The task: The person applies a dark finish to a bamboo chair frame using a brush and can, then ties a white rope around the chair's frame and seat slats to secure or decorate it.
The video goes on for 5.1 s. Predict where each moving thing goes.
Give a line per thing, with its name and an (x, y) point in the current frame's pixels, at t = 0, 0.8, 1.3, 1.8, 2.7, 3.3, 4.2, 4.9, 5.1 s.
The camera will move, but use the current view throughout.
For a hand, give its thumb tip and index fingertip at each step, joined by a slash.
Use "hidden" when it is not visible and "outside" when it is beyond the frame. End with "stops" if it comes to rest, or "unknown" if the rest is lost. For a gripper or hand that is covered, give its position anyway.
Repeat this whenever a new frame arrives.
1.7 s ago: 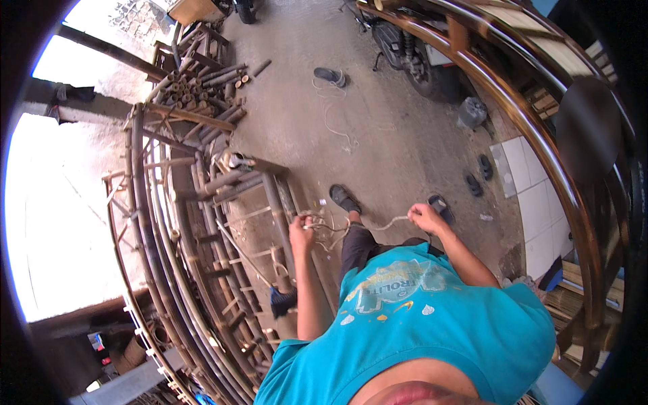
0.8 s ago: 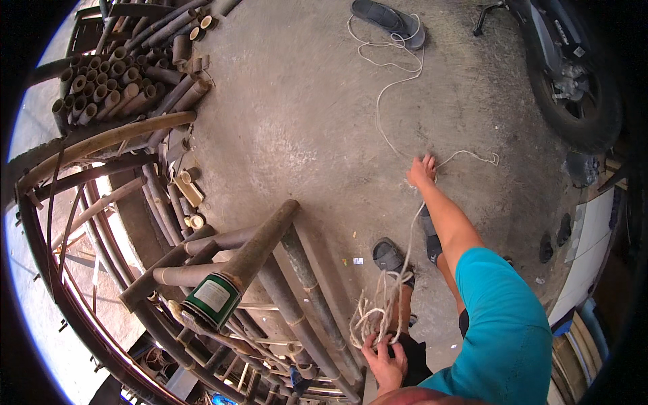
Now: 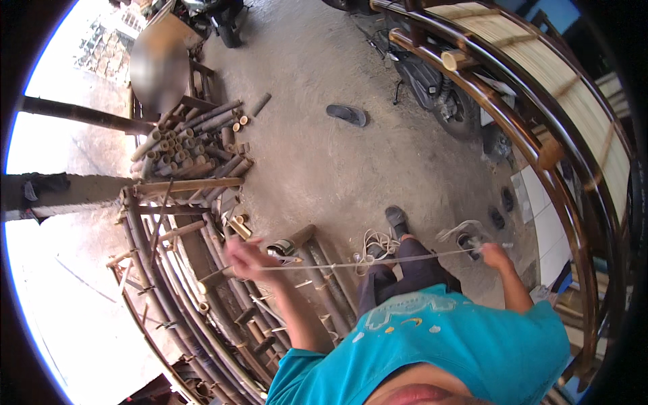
white rope with frayed end: (370, 263) (494, 204) (547, 173) (529, 158) (445, 33) (412, 23) (415, 67) (407, 36) (402, 35)
left hand: (234, 247)/(240, 241) (426, 156)/(424, 153) (550, 178)/(545, 179) (525, 153)/(523, 158) (435, 38)/(435, 41) outside (380, 10)/(385, 8) outside outside
right hand: (482, 250)/(484, 253) (540, 199)/(517, 197) (556, 181)/(532, 199) (527, 187)/(525, 171) (463, 65)/(457, 69) (557, 119)/(551, 129) (473, 129)/(469, 132) (482, 89)/(476, 81) (458, 61)/(458, 59)

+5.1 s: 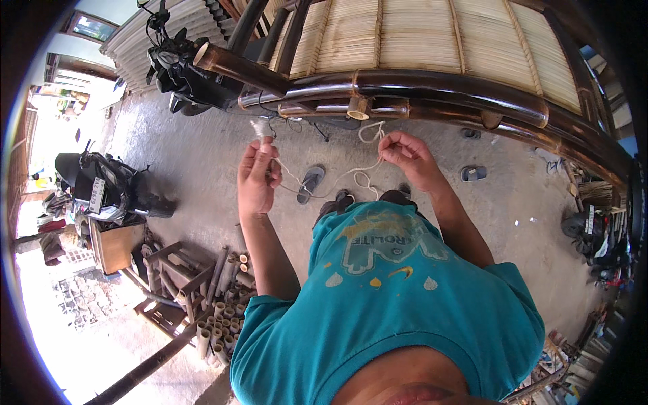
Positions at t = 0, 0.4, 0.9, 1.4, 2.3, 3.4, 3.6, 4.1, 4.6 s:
white rope with frayed end: (329, 177) (336, 158) (354, 151) (360, 114) (360, 125) (360, 117) (362, 120) (363, 120) (368, 123)
left hand: (264, 146)/(270, 141) (327, 161)/(322, 148) (334, 145)/(337, 150) (346, 111)/(350, 112) (350, 126)/(352, 125) (349, 120)/(354, 120) (350, 121)/(353, 121) (355, 124)/(354, 118) (356, 109)/(360, 107)
right hand: (386, 154)/(383, 148) (350, 170)/(345, 162) (384, 149)/(378, 151) (376, 119)/(378, 115) (374, 127)/(378, 123) (365, 120)/(369, 120) (372, 120)/(374, 119) (379, 122)/(381, 116) (382, 109)/(387, 108)

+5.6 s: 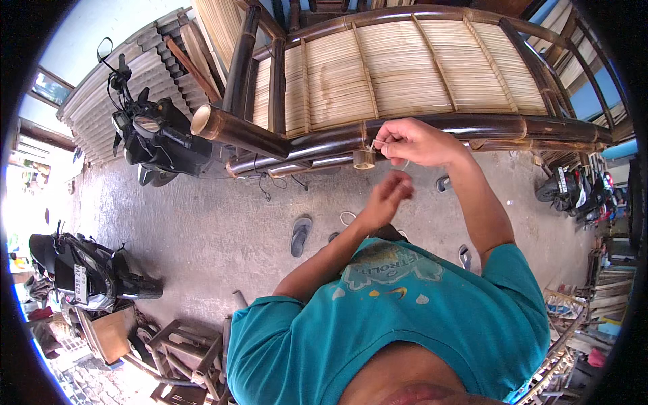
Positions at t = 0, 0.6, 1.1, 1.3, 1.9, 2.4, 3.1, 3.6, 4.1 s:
white rope with frayed end: (383, 154) (372, 46) (355, 10) (336, 23) (351, 65) (354, 61) (342, 64) (345, 70) (344, 70)
left hand: (404, 183)/(406, 173) (340, 97)/(347, 104) (343, 49)/(352, 58) (340, 40)/(348, 52) (345, 54)/(336, 53) (345, 52)/(338, 49) (349, 63)/(341, 57) (341, 59)/(338, 60) (342, 63)/(336, 60)
right hand: (384, 147)/(381, 148) outside outside outside (352, 32)/(348, 34) (344, 35)/(360, 34) (343, 25)/(352, 24) (351, 51)/(340, 45) (341, 45)/(341, 42)

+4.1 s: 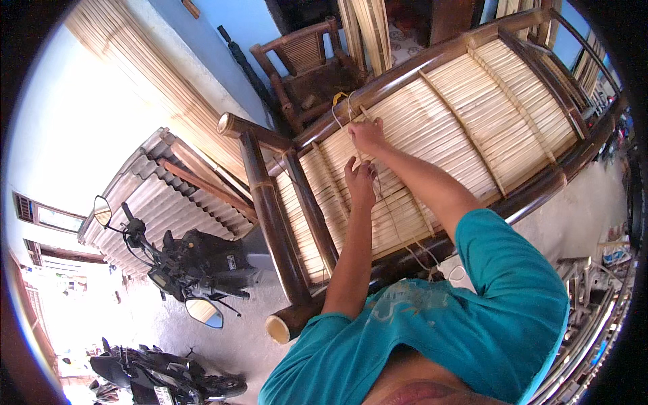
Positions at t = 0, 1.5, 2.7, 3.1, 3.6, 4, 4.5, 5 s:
white rope with frayed end: (367, 167) (411, 252) hidden hidden hidden hidden hidden hidden
left hand: (364, 164)/(354, 158) (428, 247)/(427, 238) (468, 238)/(462, 245) (509, 191)/(503, 199) (526, 162)/(523, 167) (532, 132)/(530, 138) (529, 130)/(529, 137) (511, 110)/(510, 112)
right hand: (350, 135)/(348, 130) (536, 289)/(535, 283) (544, 282)/(542, 286) (563, 236)/(561, 241) (578, 161)/(577, 163) (567, 150)/(567, 152) (507, 61)/(507, 63) (471, 61)/(470, 64)

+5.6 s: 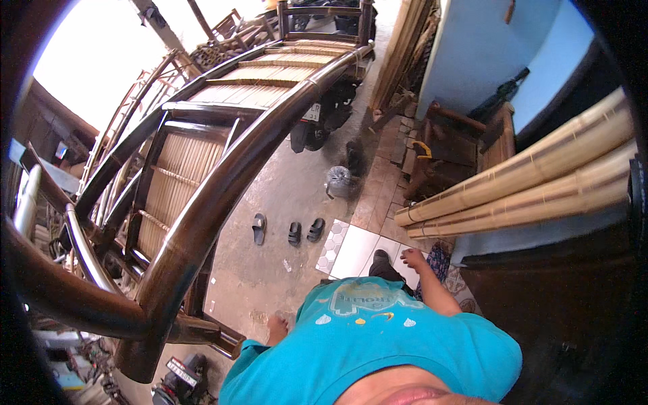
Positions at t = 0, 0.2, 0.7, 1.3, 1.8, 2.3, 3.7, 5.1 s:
white rope with frayed end: (339, 56) (339, 56) (339, 56) (339, 56) (295, 65) (311, 41) (332, 32) (340, 15)
left hand: (276, 312)/(281, 310) (299, 258)/(303, 259) (352, 102)/(350, 102) (329, 36)/(322, 40) (293, 52)/(286, 59) (284, 52)/(284, 55) (363, 8)/(359, 7) (272, 27)/(268, 35)
right hand: (402, 251)/(400, 254) (402, 204)/(402, 209) (355, 76)/(353, 77) (309, 46)/(307, 48) (283, 52)/(284, 55) outside (342, 22)/(334, 20) outside

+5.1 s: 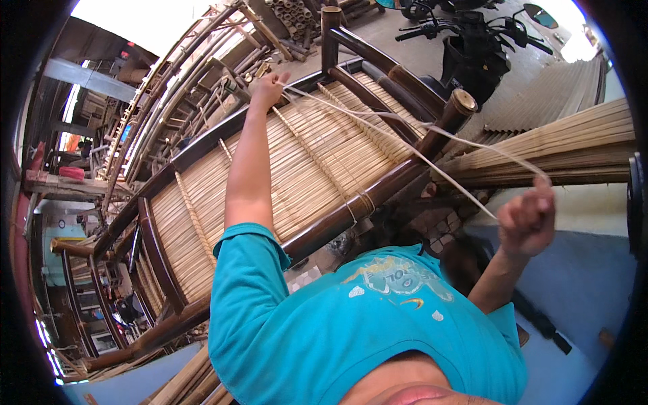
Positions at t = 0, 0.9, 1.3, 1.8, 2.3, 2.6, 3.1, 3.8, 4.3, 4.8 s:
white rope with frayed end: (375, 127) (369, 184) (338, 183) (339, 180) (377, 199) (378, 195) (362, 204) (363, 211) (370, 217) (359, 197)
left hand: (280, 78)/(275, 87) (342, 154)/(346, 158) (336, 170)/(336, 188) (347, 177)/(341, 192) (411, 235)/(402, 238) (395, 249)/(401, 232) (330, 142)/(332, 144) (364, 182)/(344, 196) (364, 186)/(350, 191) (355, 166)/(339, 179)
right hand: (561, 191)/(552, 211) (520, 233)/(517, 239) (367, 238)/(365, 220) (351, 230)/(350, 217) (382, 182)/(378, 193) (360, 171)/(357, 177) (361, 186)/(358, 201) (384, 230)/(389, 248) (391, 241)/(395, 256) (455, 249)/(462, 251)

